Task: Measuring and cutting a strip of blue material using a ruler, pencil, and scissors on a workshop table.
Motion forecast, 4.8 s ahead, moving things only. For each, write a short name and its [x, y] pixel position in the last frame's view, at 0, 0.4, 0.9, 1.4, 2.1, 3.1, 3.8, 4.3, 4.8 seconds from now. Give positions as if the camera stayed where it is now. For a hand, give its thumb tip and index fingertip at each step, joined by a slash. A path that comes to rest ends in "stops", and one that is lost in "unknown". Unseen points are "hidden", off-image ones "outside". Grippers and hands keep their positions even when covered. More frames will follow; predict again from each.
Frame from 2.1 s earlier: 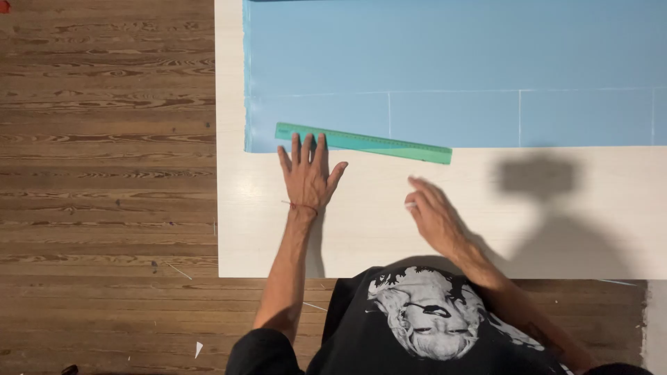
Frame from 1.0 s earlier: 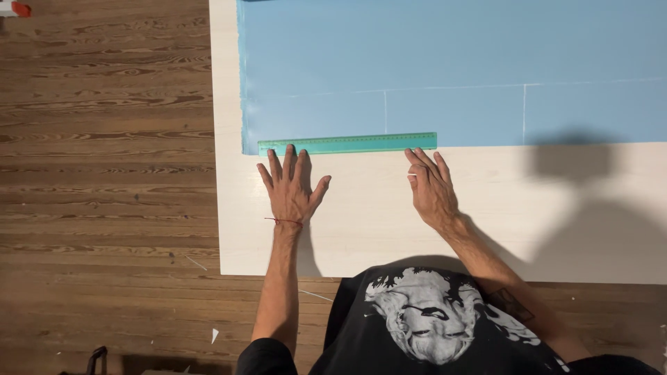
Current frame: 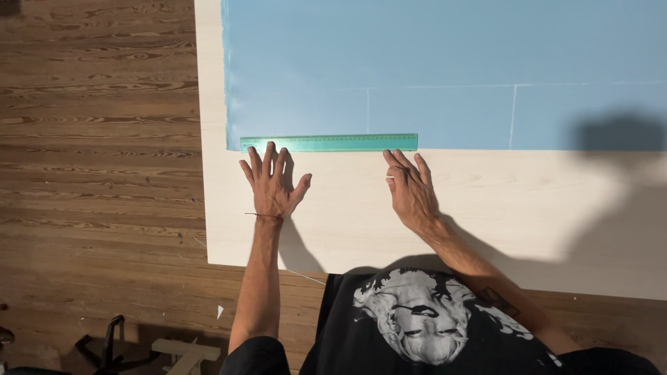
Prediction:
green plastic ruler: [329, 143] [327, 142] [320, 144] [312, 148] [307, 149] [312, 148] [299, 148] [311, 148] [208, 139]
white tailor's chalk: [390, 177] [389, 176] [336, 144] [249, 132] [253, 134] [249, 136] [331, 141] [397, 146] hidden
left hand: [310, 174]/[285, 148] [309, 175]/[283, 148] [290, 186]/[275, 149] [286, 191]/[276, 156] [287, 190]/[274, 153] [289, 190]/[279, 155] [280, 186]/[263, 154] [249, 183]/[237, 158] [189, 95]/[163, 75]
right hand: [385, 179]/[389, 176] [383, 175]/[388, 174] [337, 144]/[342, 138] [248, 134]/[249, 127] [252, 133]/[254, 128] [248, 132]/[250, 128] [366, 111]/[372, 109] [400, 143]/[406, 140] [268, 226]/[267, 213]

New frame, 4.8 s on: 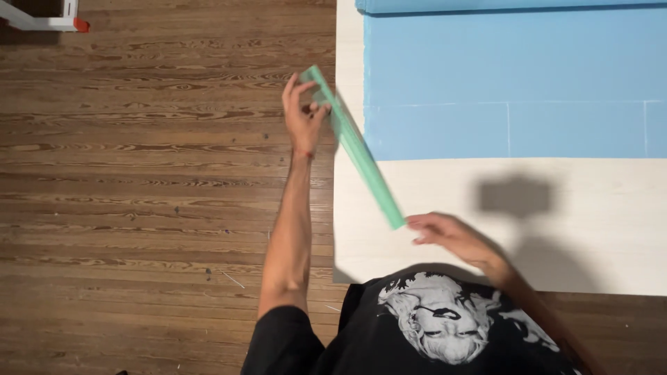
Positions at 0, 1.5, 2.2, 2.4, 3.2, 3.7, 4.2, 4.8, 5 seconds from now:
green plastic ruler: [354, 147] [370, 167] [370, 167] [370, 167] [369, 168] [368, 168] [369, 169] [353, 174] [344, 188]
white tailor's chalk: hidden [393, 233] [395, 221] [396, 218] [382, 106] [380, 102] [400, 148] [424, 205] [423, 222]
left hand: [331, 105]/[316, 84] [381, 173]/[373, 132] [380, 174]/[373, 133] [379, 174]/[373, 133] [380, 176]/[372, 134] [379, 176]/[370, 135] [380, 177]/[373, 136] [358, 179]/[342, 148] [346, 191]/[329, 170]
right hand: [421, 236]/[410, 224] [392, 231]/[390, 233] [394, 223]/[394, 219] [396, 220]/[395, 215] [383, 106]/[386, 103] [384, 101]/[386, 101] [382, 174]/[381, 170] [423, 207]/[423, 200] [424, 228]/[423, 221]

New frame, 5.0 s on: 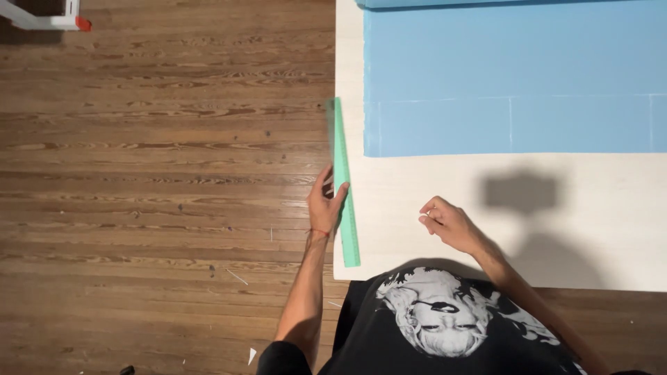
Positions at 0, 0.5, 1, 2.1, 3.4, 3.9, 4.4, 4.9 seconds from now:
green plastic ruler: [344, 181] [336, 180] [460, 182] outside outside outside stops
white tailor's chalk: [423, 215] [427, 222] hidden hidden hidden hidden outside outside
left hand: [346, 184]/[329, 163] [344, 191]/[324, 176] [457, 241]/[453, 215] [621, 206]/[611, 198] outside outside outside outside
right hand: [424, 220]/[424, 214] [423, 246]/[422, 232] [471, 259]/[484, 243] outside outside outside outside outside

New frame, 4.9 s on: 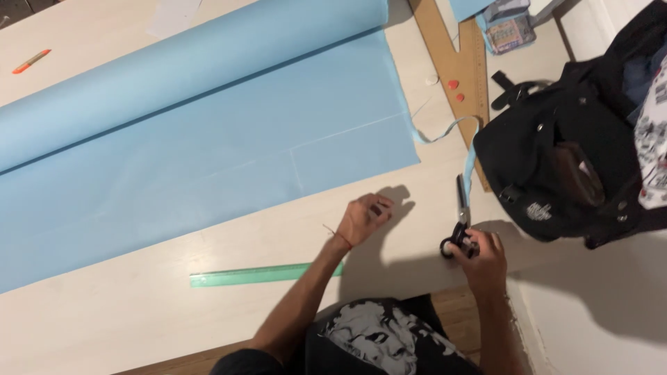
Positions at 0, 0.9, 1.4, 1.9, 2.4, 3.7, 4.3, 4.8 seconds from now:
black-handled scissors: [463, 221] [461, 213] [442, 207] [426, 171] [417, 152] [411, 144] stops
left hand: [390, 213]/[390, 204] [371, 265]/[372, 253] [415, 173]/[411, 156] [410, 155]/[408, 153] [415, 161]/[409, 154] [412, 157]/[407, 155] [405, 154]/[405, 155] [405, 154]/[407, 154]
right hand: [446, 245]/[469, 231] [449, 231]/[462, 217] [443, 214]/[435, 233] [426, 179]/[429, 209] [412, 158]/[410, 171] [399, 145]/[420, 186] [407, 151]/[402, 159] [407, 151]/[403, 159]

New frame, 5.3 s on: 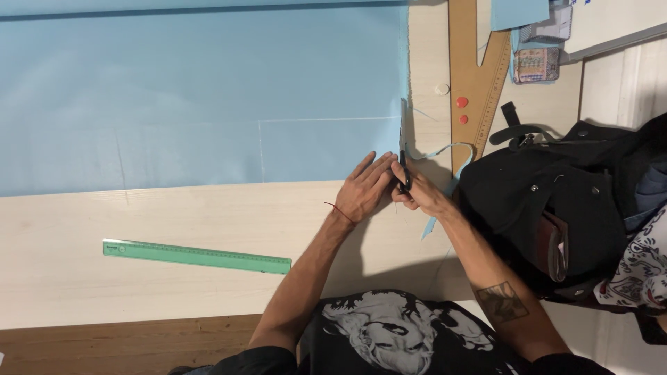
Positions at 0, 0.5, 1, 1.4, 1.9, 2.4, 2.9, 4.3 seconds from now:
black-handled scissors: [402, 154] [403, 151] [402, 143] [404, 142] [426, 186] [358, 100] [422, 106] [437, 108]
left hand: [391, 176]/[393, 173] [391, 177]/[393, 173] [391, 177]/[392, 174] [391, 177]/[391, 175] [394, 178]/[396, 162] [391, 171]/[400, 156] [386, 162]/[392, 158] [400, 131]/[402, 133]
right hand: [393, 158]/[385, 164] [393, 155]/[385, 161] [391, 148]/[389, 159] [396, 141]/[386, 161] [424, 200]/[417, 212] [375, 163]/[386, 147] [434, 125]/[442, 134] [462, 122]/[469, 119]

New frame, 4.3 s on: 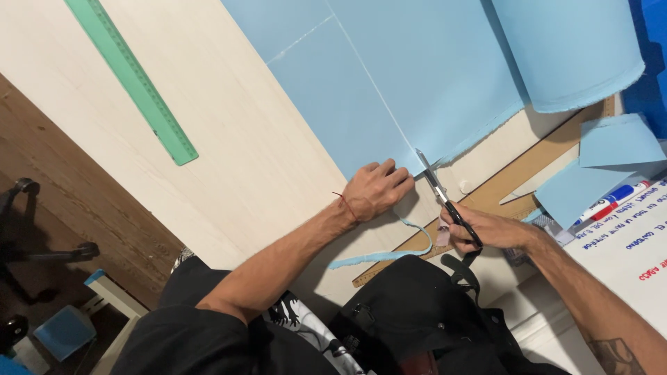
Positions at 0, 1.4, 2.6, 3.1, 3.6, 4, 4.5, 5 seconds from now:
black-handled scissors: [442, 198] [438, 194] [430, 177] [424, 166] [420, 155] [415, 146] [411, 135] [405, 123]
right hand: [445, 229]/[448, 232] [440, 227]/[441, 228] [426, 208]/[430, 210] [424, 200]/[420, 200] [420, 189]/[417, 188] [418, 181]/[414, 179] [412, 170]/[407, 166] [402, 156]/[400, 156]

